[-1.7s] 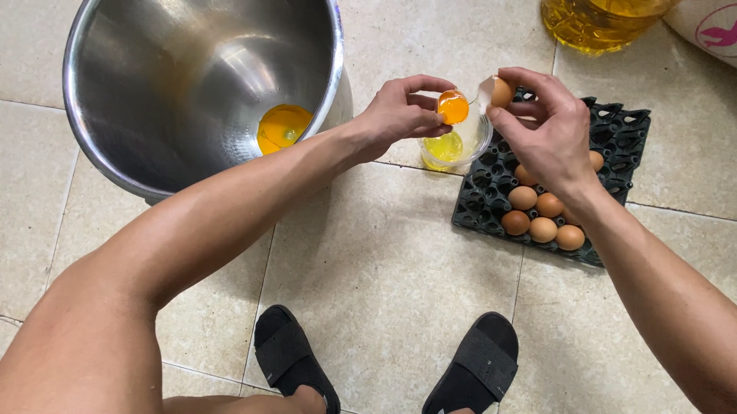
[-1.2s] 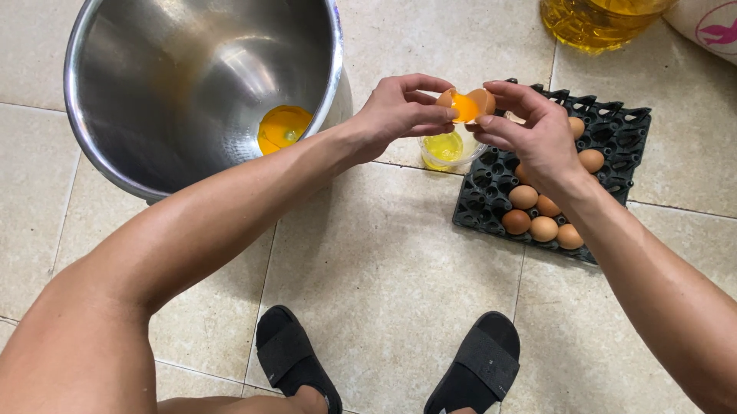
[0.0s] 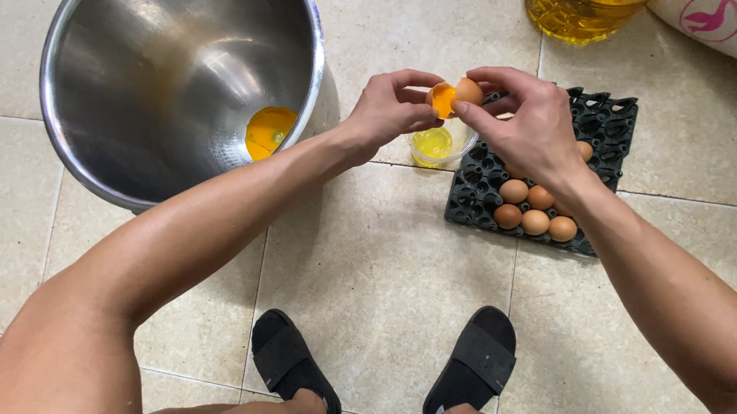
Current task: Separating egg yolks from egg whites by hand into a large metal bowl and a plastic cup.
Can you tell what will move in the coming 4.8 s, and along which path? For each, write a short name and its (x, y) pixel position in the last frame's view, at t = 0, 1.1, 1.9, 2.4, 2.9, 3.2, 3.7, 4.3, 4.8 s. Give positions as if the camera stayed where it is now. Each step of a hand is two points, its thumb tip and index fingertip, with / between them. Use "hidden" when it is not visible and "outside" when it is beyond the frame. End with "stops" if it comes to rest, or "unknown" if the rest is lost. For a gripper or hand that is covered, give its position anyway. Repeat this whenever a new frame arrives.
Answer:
brown eggshell half: (441, 100) (442, 99) (436, 91) (297, 31) (274, 125) (269, 102) (252, 14) (532, 18) (513, 114)
brown eggshell half: (468, 93) (452, 153) (458, 158) (456, 152) (469, 142) (467, 131) (457, 126) (530, 32) (506, 122)
left hand: (435, 111)/(442, 80) (430, 102)/(442, 84) (423, 99)/(439, 76) (281, 47)/(306, 10) (271, 121)/(283, 116) (260, 110)/(263, 111) (241, 28)/outside (453, 65)/(461, 8) (354, 51)/(376, 25)
right hand: (466, 108)/(475, 76) (453, 161)/(468, 69) (454, 165)/(471, 79) (462, 155)/(457, 109) (478, 147)/(483, 86) (466, 145)/(467, 82) (449, 148)/(453, 118) (514, 61)/(537, 7) (539, 111)/(550, 93)

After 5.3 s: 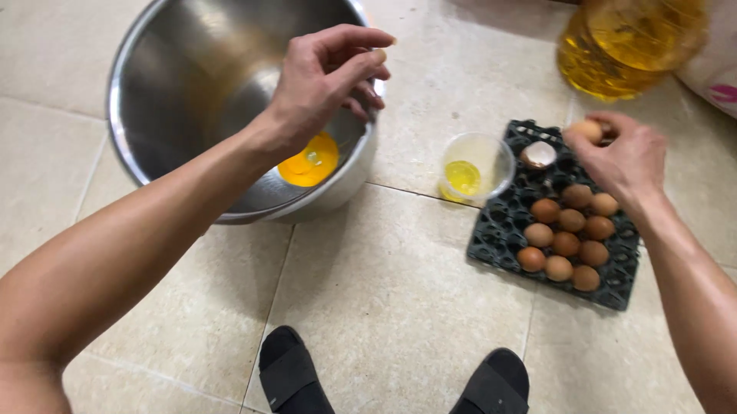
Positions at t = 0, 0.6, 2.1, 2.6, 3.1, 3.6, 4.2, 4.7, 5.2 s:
brown egg: (585, 132) (381, 91) (503, 147) (495, 153) (497, 151) (502, 149) (495, 141) (502, 135) (504, 136)
left hand: (376, 55)/(389, 41) (342, 80)/(355, 64) (518, 153)/(506, 135) (512, 151)/(497, 140) (506, 137)/(499, 131) (472, 147)/(480, 125) (479, 155)/(488, 130) (480, 146)/(490, 123) (479, 145)/(490, 119)
right hand: (563, 140)/(585, 127) (384, 127)/(376, 78) (518, 151)/(504, 136) (513, 152)/(495, 143) (516, 154)/(493, 141) (519, 154)/(503, 141) (512, 147)/(506, 130) (515, 147)/(521, 117) (521, 148)/(522, 124)

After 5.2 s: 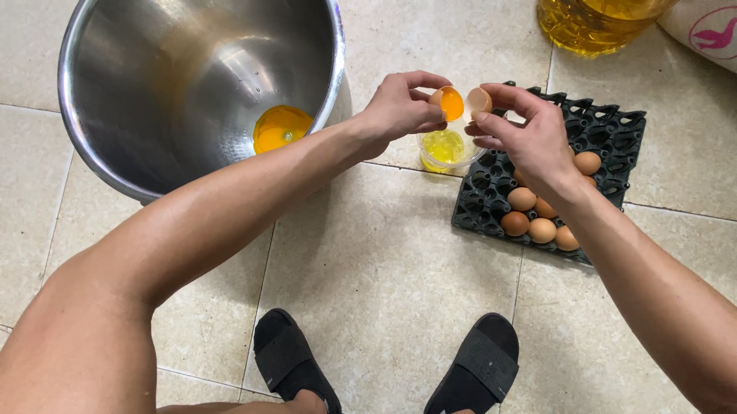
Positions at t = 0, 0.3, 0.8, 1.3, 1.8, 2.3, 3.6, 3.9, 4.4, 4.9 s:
brown egg: (463, 103) (466, 105) (475, 106) (470, 107) (474, 99) (472, 99) (417, 116) (434, 125) (461, 32) (511, 108)
left hand: (437, 116)/(448, 86) (456, 119)/(455, 86) (453, 107)/(451, 75) (453, 124)/(457, 88) (442, 117)/(452, 85) (445, 100)/(460, 75) (241, 70)/(244, 61) (252, 31)/outside (447, 44)/(457, 28) (410, 86)/(421, 70)
right hand: (478, 116)/(479, 88) (485, 114)/(479, 94) (488, 114)/(473, 96) (484, 113)/(476, 92) (484, 113)/(496, 80) (482, 118)/(481, 87) (429, 133)/(433, 111) (435, 143)/(440, 123) (455, 68)/(483, 15) (506, 116)/(523, 89)

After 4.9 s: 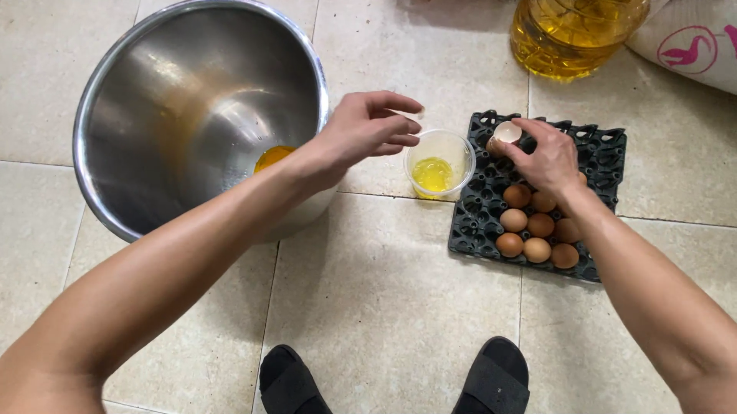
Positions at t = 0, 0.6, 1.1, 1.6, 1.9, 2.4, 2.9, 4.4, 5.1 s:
brown egg: (580, 179) (580, 186) (356, 116) (275, 116) (311, 93) (444, 106) (468, 129) (460, 143) (463, 124)
left hand: (409, 121)/(418, 107) (343, 75)/(355, 58) (295, 79)/(308, 66) (299, 102)/(310, 85) (330, 120)/(340, 59) (452, 122)/(452, 82) (468, 144)/(462, 115) (458, 101)/(460, 90) (422, 138)/(420, 118)
right hand: (503, 143)/(517, 117) (566, 194)/(579, 176) (387, 130)/(382, 86) (328, 132)/(309, 87) (361, 96)/(360, 58) (456, 124)/(456, 86) (473, 137)/(461, 120) (465, 150)/(458, 130) (475, 132)/(467, 112)

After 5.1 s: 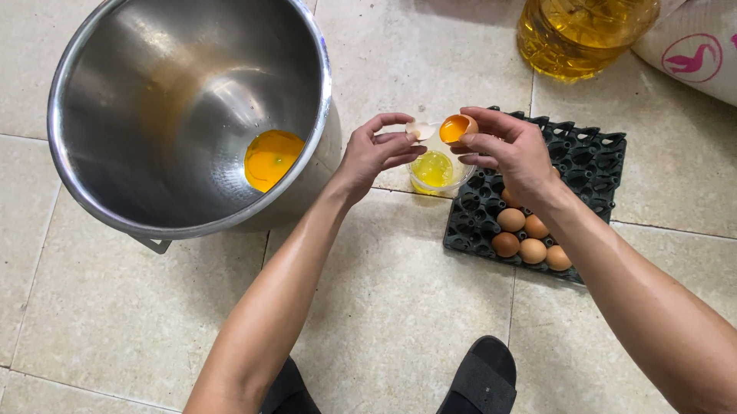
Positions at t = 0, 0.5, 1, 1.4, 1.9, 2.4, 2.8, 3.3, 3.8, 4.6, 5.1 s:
brown egg: (457, 129) (454, 130) (450, 131) (465, 126) (449, 138) (462, 130) (473, 120) (470, 119) (419, 43) (273, 65) (192, 77)
left hand: (414, 139)/(413, 117) (419, 138)/(423, 120) (431, 150)/(432, 118) (429, 147)/(429, 117) (433, 149)/(436, 116) (430, 144)/(433, 114) (425, 150)/(435, 126) (431, 142)/(437, 111) (308, 40)/outside (209, 156)/(211, 150) (207, 93)/(236, 71)
right hand: (470, 135)/(462, 113) (465, 136)/(458, 112) (453, 144)/(457, 111) (459, 145)/(460, 112) (463, 149)/(459, 121) (476, 137)/(467, 113) (489, 129)/(480, 99) (494, 119)/(474, 95) (462, 35)/outside (273, 160)/(255, 139) (202, 96)/(194, 41)

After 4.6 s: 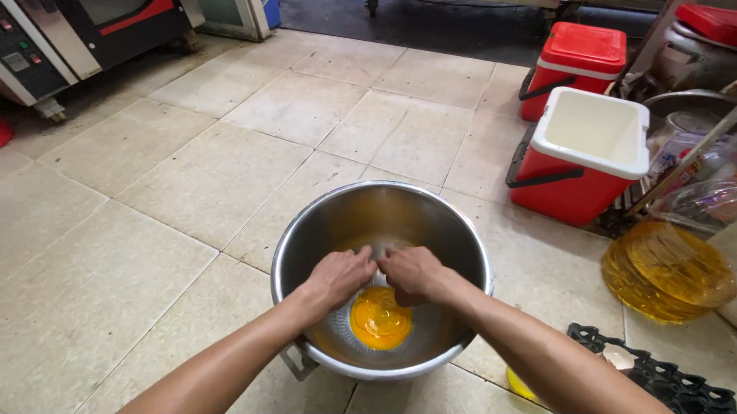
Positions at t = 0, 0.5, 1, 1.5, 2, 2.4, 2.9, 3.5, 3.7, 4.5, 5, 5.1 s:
brown egg: (495, 256) (439, 246) (645, 323) (632, 345) stops
brown egg: (643, 394) (643, 394) (643, 394) (644, 391) (632, 322) (508, 293) (531, 286) (597, 324) (587, 334) (570, 338) stops
left hand: (353, 276)/(356, 272) (427, 252)/(432, 239) (539, 283)/(541, 253) (519, 278)/(525, 254) (467, 243)/(475, 235) (458, 253)/(464, 244) (513, 300)/(528, 263) (600, 336)/(592, 304) (591, 351)/(582, 319) (573, 338)/(560, 318) (577, 331)/(560, 318) (575, 325)/(561, 319)
right hand: (404, 295)/(394, 275) (445, 260)/(444, 227) (634, 320)/(643, 298) (635, 376)/(643, 370) (621, 336)/(625, 307) (501, 309)/(506, 276) (540, 287)/(531, 259) (602, 335)/(592, 305) (590, 343)/(577, 317) (579, 341)/(563, 323) (582, 344)/(561, 325) (585, 344)/(561, 326)

